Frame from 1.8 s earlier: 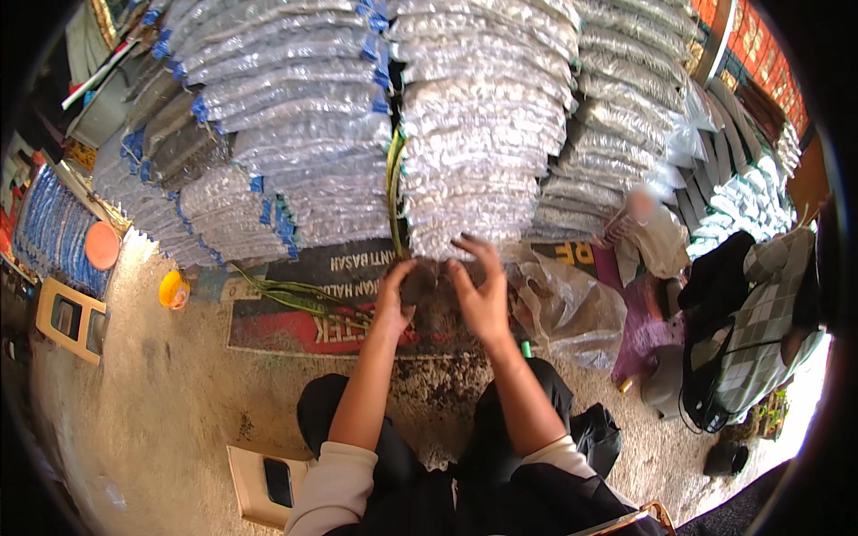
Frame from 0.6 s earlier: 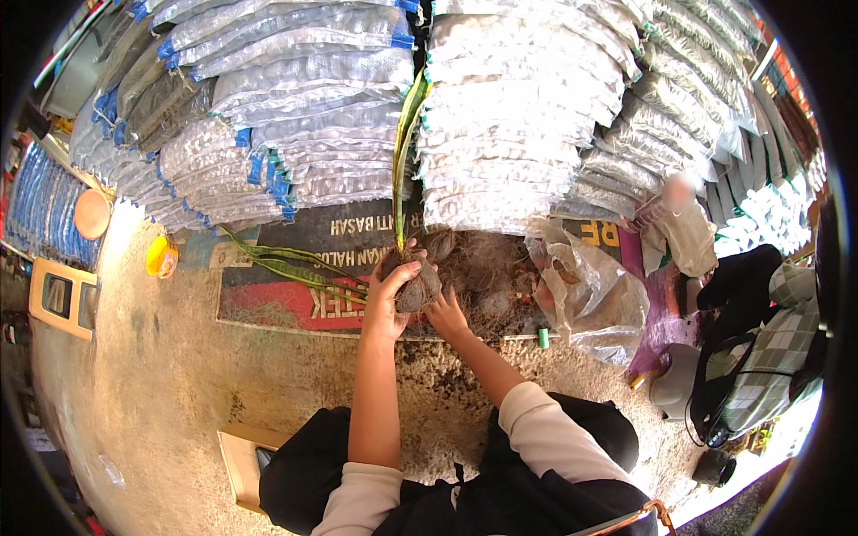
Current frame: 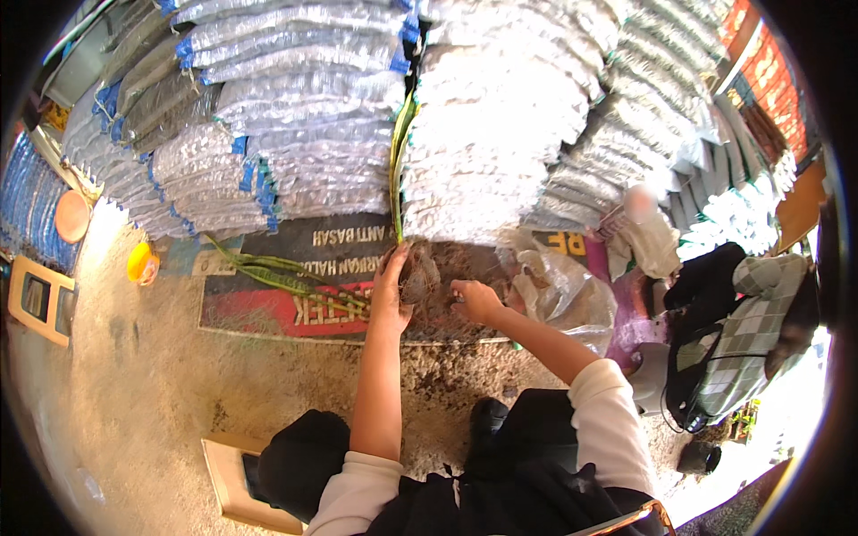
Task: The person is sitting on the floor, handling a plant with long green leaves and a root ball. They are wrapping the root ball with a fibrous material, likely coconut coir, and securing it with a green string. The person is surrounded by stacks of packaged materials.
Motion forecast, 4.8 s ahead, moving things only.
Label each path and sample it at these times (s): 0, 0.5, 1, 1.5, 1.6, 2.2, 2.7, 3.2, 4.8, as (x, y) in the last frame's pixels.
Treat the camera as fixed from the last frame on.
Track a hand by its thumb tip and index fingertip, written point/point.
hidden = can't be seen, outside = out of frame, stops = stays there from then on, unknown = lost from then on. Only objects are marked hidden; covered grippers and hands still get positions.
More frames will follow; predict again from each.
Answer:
long green snake plant leaf: (395, 167) (402, 157) (408, 152) (403, 155) (404, 157) (399, 164) (393, 173) (395, 180) (394, 185)
dark soil root ball: (418, 279) (434, 258) (438, 257) (422, 263) (419, 265) (409, 274) (412, 284) (408, 291) (414, 310)
left hand: (397, 251)/(406, 245) (377, 234)/(424, 229) (423, 233)/(433, 228) (400, 238)/(407, 236) (392, 239)/(397, 240) (378, 260)/(394, 252) (383, 270)/(400, 258) (382, 270)/(392, 259) (396, 280)/(414, 275)
right hand: (455, 308)/(456, 292) (459, 244)/(464, 232) (450, 238)/(455, 217) (432, 241)/(436, 221) (428, 245)/(433, 224) (394, 280)/(419, 237) (400, 289)/(422, 247) (400, 290)/(412, 257) (438, 274)/(440, 242)

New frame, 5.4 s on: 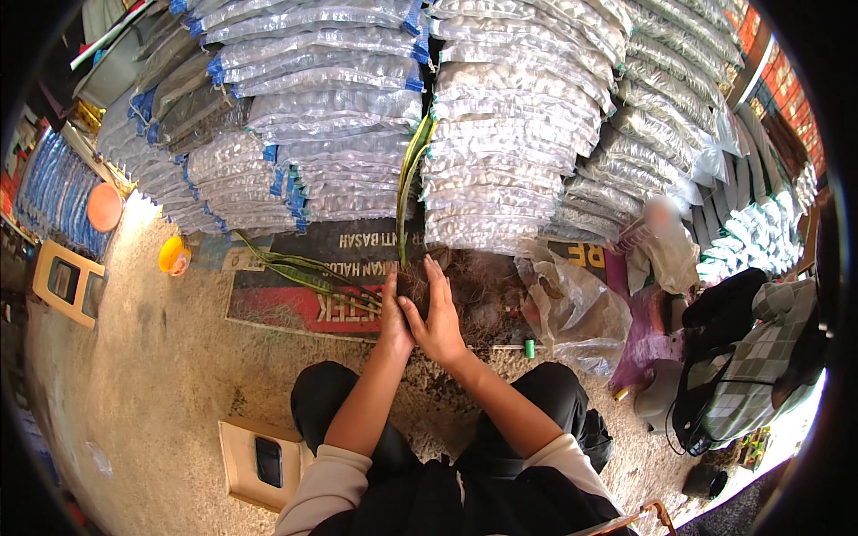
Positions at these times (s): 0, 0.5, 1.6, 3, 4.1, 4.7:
long green snake plant leaf: (405, 188) (410, 184) (411, 180) (407, 186) (410, 183) (422, 177)
dark soil root ball: (413, 292) (421, 291) (418, 291) (420, 295) (420, 286) (424, 278)
left hand: (397, 271)/(415, 265) (386, 266)/(417, 263) (395, 267)/(423, 264) (406, 265)/(422, 260) (395, 262)/(420, 259) (378, 259)/(416, 256)
right hand: (403, 301)/(431, 260) (413, 290)/(433, 258) (426, 284)/(429, 257) (413, 293)/(440, 254) (410, 289)/(430, 258) (412, 283)/(436, 251)

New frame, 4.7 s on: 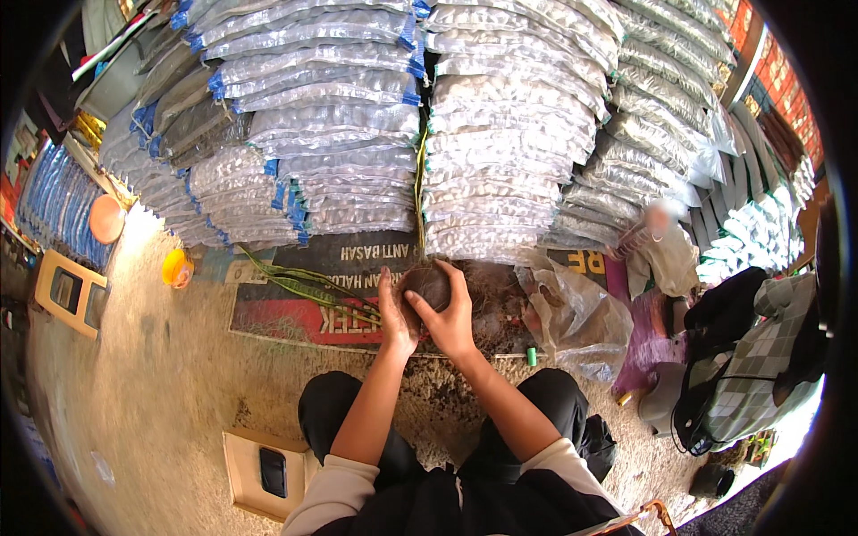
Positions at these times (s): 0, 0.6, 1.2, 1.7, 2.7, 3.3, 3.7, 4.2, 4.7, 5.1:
long green snake plant leaf: (421, 190) (411, 219) (418, 215) (411, 212) (407, 214) (403, 209) (401, 211) (404, 212) (415, 228) (379, 238)
dark soil root ball: (425, 289) (425, 299) (428, 296) (428, 294) (422, 307) (413, 297) (418, 297) (423, 300) (422, 313) (402, 292)
left hand: (379, 272)/(417, 268) (401, 277)/(416, 270) (399, 274)/(419, 274) (392, 276)/(411, 269) (400, 275)/(419, 271) (384, 271)/(408, 268) (392, 274)/(413, 272) (399, 276)/(418, 273) (401, 281)/(421, 283) (364, 281)/(385, 275)
right hand: (413, 294)/(436, 263) (411, 301)/(425, 273) (416, 300)/(439, 269) (419, 296)/(434, 271) (417, 303)/(422, 277) (417, 324)/(421, 271) (415, 322)/(422, 273) (418, 316)/(427, 278) (455, 254)/(445, 258) (395, 309)/(411, 265)

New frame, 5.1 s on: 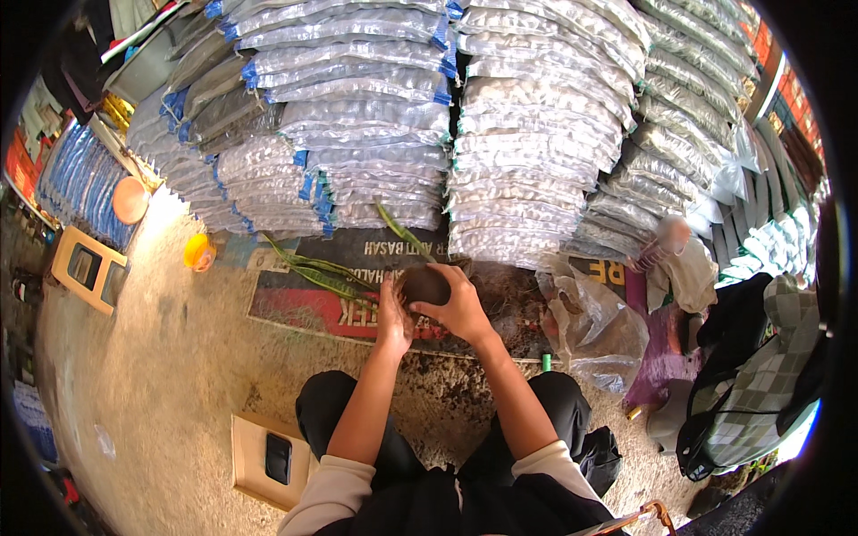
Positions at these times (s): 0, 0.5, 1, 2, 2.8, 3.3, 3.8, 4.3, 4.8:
long green snake plant leaf: (404, 233) (398, 238) (387, 236) (406, 255) (397, 257) (372, 289) stops
dark soil root ball: (424, 288) (420, 284) (410, 278) (383, 333) (377, 335) (392, 347) (382, 347) stops
left hand: (386, 275)/(407, 271) (388, 274)/(414, 268) (392, 257)/(413, 261) (364, 319)/(384, 321) (355, 321)/(378, 319) (381, 335)/(395, 335) (382, 342)/(389, 339) stops
right hand: (415, 304)/(434, 262) (417, 285)/(431, 254) (425, 276)/(431, 258) (434, 327)/(433, 322) (437, 292)/(441, 275) (378, 317)/(385, 314) (434, 316)/(441, 309) (436, 343)/(439, 320) (431, 329)/(439, 316)

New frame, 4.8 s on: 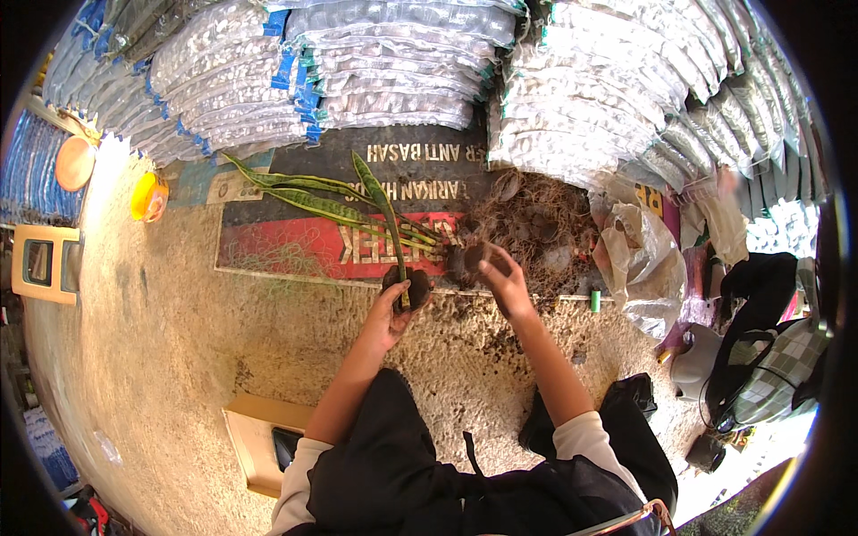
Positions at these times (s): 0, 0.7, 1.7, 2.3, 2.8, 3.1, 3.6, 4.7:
long green snake plant leaf: (387, 214) (385, 210) (387, 212) (405, 215) (396, 209) (389, 210) (365, 210) (368, 210)
dark soil root ball: (405, 288) (411, 285) (414, 293) (413, 299) (417, 302) (419, 295) (400, 297) (420, 284)
brown clump of soil and coir: (468, 264) (443, 271) (445, 253) (466, 264) (466, 264) (466, 264) (461, 263) (436, 273)
left hand: (403, 283)/(414, 281) (386, 273)/(409, 267) (396, 276)/(412, 271) (391, 277)/(419, 279) (401, 274)/(417, 280) (404, 270)/(417, 272) (388, 270)/(399, 271) (396, 268)/(414, 268)
right hand: (477, 265)/(482, 245) (421, 292)/(438, 253) (432, 257)/(435, 246) (408, 275)/(409, 261) (434, 264)/(436, 254) (433, 306)/(439, 286) (452, 278)/(462, 247) (429, 286)/(431, 254)

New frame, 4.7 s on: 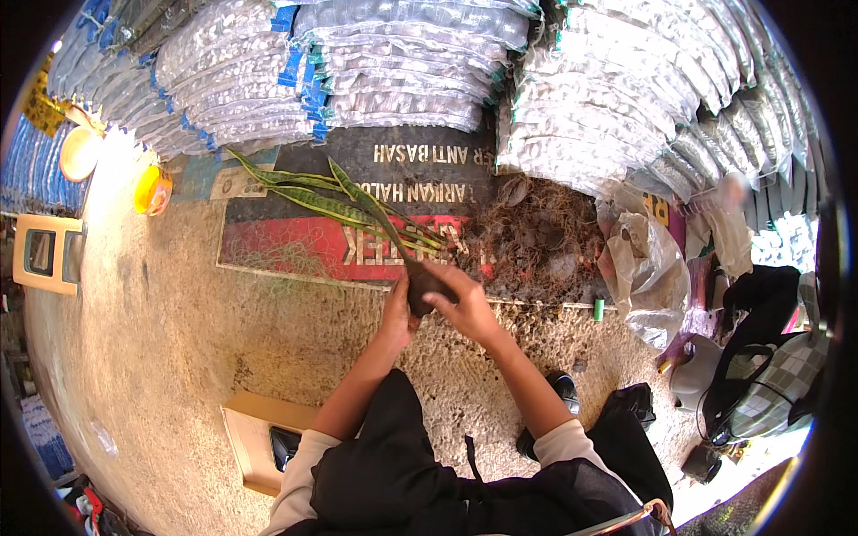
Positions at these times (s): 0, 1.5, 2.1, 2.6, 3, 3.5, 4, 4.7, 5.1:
long green snake plant leaf: (375, 212) (387, 208) (389, 205) (386, 208) (379, 206) (397, 201) (378, 197) (362, 200) (384, 186)
dark soil root ball: (425, 288) (411, 300) (406, 296) (411, 297) (414, 299) (427, 288) (411, 292) (398, 291) (410, 290)
left hand: (401, 271)/(419, 271) (403, 273)/(420, 267) (389, 268)/(418, 264) (400, 275)/(414, 265) (404, 279)/(416, 271) (405, 270)/(419, 267) (390, 268)/(409, 275) (373, 267)/(395, 271) (375, 268)/(404, 267)
right hand: (434, 291)/(437, 258) (422, 298)/(420, 274) (415, 311)/(411, 288) (430, 307)/(446, 277) (416, 314)/(437, 284) (421, 302)/(442, 274) (406, 319)/(415, 285) (436, 282)/(434, 260) (421, 277)/(425, 261)

